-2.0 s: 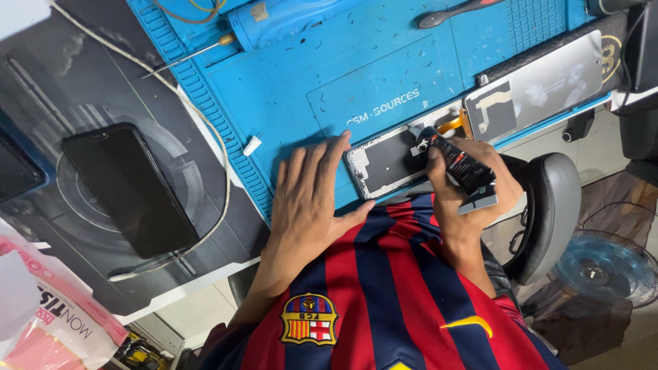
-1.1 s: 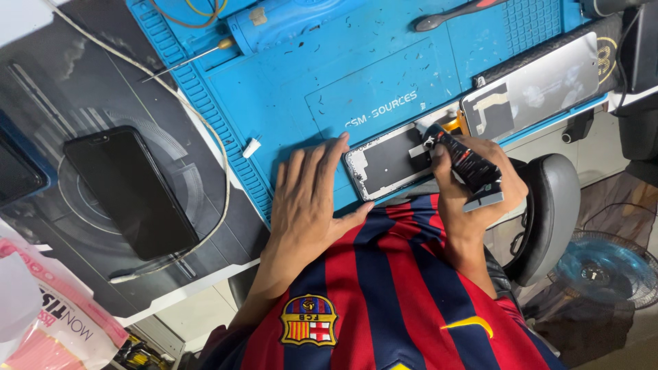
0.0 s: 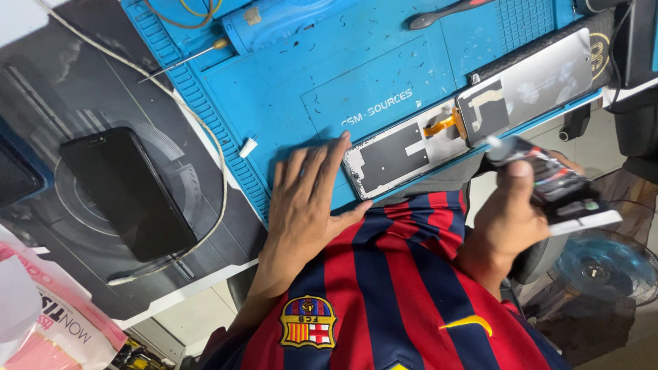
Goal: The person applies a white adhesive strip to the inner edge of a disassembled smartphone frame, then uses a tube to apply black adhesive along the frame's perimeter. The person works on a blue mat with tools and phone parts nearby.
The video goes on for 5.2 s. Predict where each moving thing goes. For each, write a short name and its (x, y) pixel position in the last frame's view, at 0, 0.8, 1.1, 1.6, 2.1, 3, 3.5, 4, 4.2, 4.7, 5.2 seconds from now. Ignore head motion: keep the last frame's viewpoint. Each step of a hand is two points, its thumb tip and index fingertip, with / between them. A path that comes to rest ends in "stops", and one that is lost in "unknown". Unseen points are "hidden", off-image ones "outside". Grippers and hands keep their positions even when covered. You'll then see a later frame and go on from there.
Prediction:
black adhesive tube: (555, 185) (492, 166) (474, 162) (468, 159) (468, 159) (469, 159) (470, 160) (472, 159) (477, 156) stops
right hand: (522, 166)/(548, 163) (451, 146)/(471, 139) (438, 141)/(451, 140) (436, 141)/(448, 137) (439, 143)/(451, 138) (441, 142)/(455, 138) (443, 140)/(459, 135) (445, 142)/(462, 137) (450, 140)/(466, 136) stops

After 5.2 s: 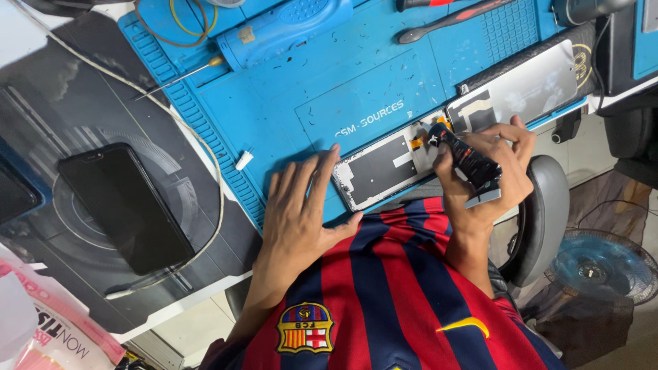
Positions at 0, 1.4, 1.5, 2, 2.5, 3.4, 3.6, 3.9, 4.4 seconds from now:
black adhesive tube: (470, 162) (474, 161) (473, 161) (480, 157) (496, 155) (481, 155) (485, 153) stops
right hand: (443, 146)/(459, 141) (446, 144)/(461, 140) (446, 145)/(462, 140) (451, 143)/(468, 138) (462, 138)/(481, 131) (454, 146)/(468, 138) (455, 144)/(470, 136) stops

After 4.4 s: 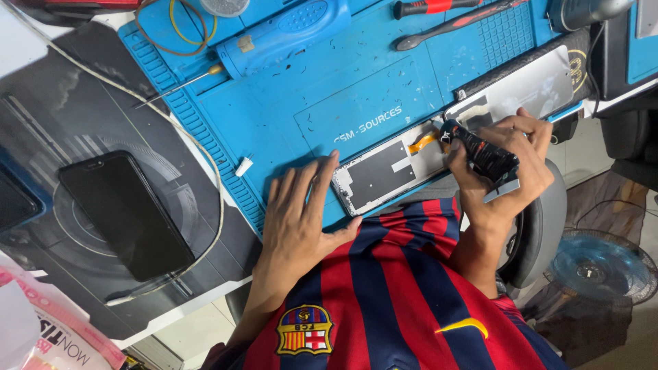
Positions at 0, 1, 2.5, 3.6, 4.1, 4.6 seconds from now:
black adhesive tube: (484, 154) (496, 139) (503, 137) (508, 137) (505, 137) (532, 142)
right hand: (458, 147)/(473, 139) (465, 136)/(479, 125) (471, 134)/(486, 125) (474, 135)/(489, 125) (474, 133)/(488, 122) (494, 136)/(514, 130)

